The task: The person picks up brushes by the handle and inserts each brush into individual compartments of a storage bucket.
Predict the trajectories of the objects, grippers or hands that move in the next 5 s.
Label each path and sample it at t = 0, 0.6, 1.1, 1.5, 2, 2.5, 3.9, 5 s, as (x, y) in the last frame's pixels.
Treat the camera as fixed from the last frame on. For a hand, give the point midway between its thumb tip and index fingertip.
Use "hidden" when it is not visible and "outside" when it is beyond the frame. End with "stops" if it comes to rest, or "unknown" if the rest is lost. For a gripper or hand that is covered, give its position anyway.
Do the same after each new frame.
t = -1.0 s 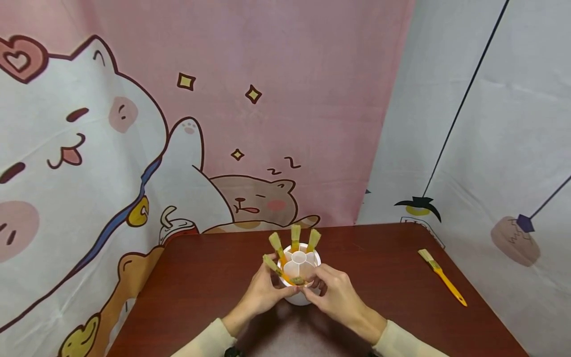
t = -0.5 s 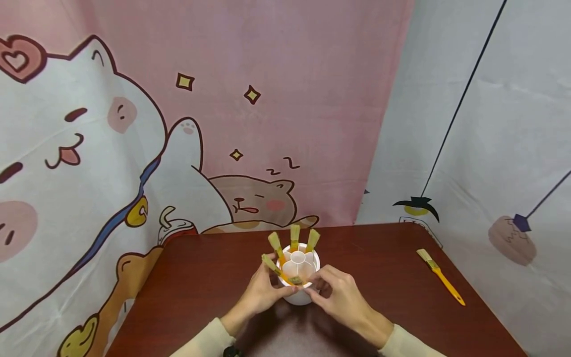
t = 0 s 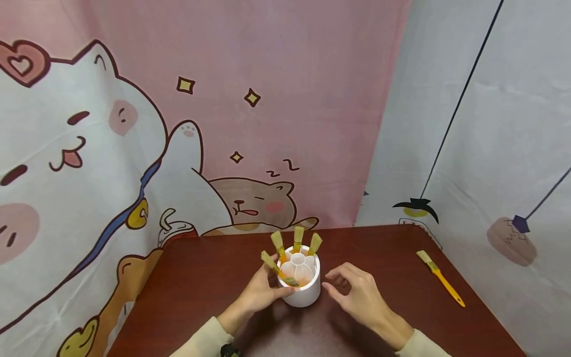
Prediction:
orange-handled paintbrush: (440, 277) (440, 277) (440, 277) (440, 277) (437, 273) (435, 270) (430, 269) (406, 252)
orange-handled paintbrush: (292, 283) (287, 281) (285, 279) (283, 279) stops
right hand: (333, 283) (361, 272) (383, 268) (397, 265) (419, 262) (435, 260) (437, 268) (409, 250)

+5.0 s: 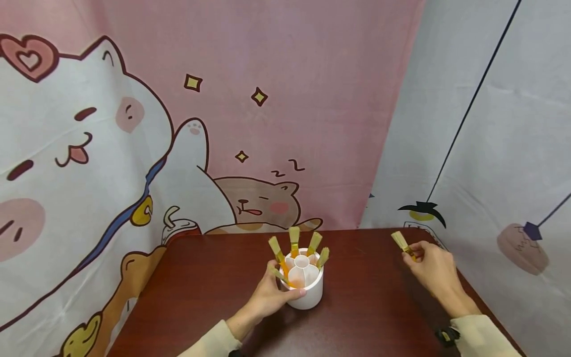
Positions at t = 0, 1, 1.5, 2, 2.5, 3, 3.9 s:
orange-handled paintbrush: (412, 256) (390, 263) (372, 266) (350, 268) (337, 264) (324, 261) (313, 267)
right hand: (414, 254) (391, 256) (375, 260) (356, 264) (344, 262) (334, 260) (323, 267)

